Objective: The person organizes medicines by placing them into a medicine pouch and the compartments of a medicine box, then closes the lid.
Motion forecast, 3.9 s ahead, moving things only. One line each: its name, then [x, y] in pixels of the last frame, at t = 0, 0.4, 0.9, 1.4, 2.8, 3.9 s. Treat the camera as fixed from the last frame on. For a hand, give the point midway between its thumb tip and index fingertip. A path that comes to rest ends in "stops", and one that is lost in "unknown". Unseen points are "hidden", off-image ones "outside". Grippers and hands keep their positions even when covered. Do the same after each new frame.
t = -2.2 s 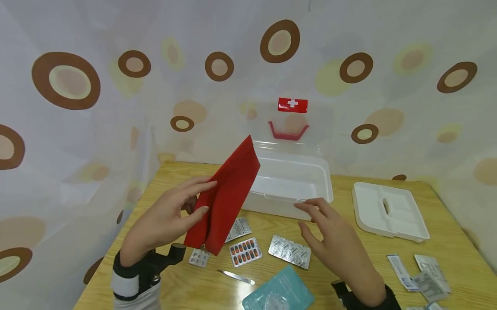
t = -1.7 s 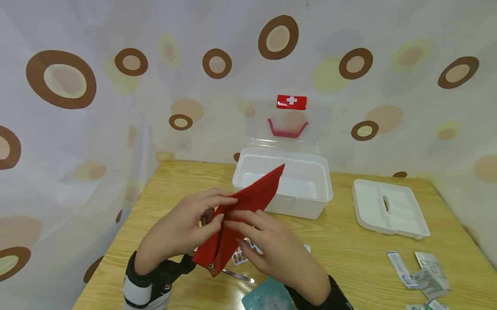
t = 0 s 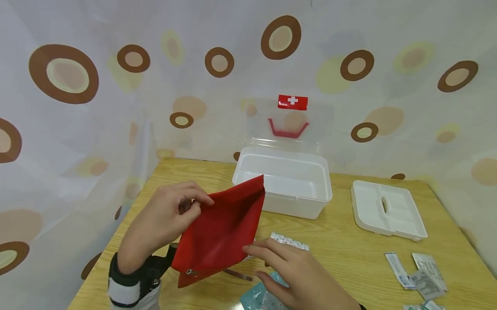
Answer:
teal flat packet: [264, 296] [265, 294] [262, 295] [262, 296] [247, 293] [233, 250]
right hand: [253, 261] [275, 272] [274, 289] [275, 290] [260, 277] [238, 239]

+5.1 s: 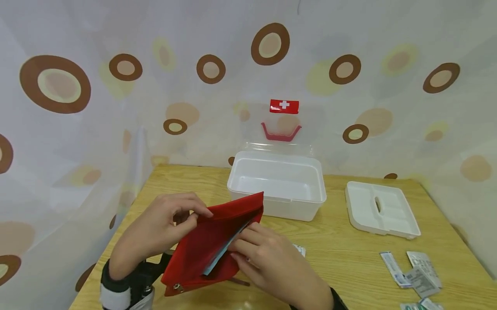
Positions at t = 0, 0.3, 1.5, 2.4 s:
teal flat packet: [223, 251] [225, 247] [217, 241] [220, 242]
silver blister pack of pink-and-orange capsules: [300, 251] [300, 251] [273, 248] [264, 255]
right hand: [238, 250] [258, 241] [280, 245] [273, 251]

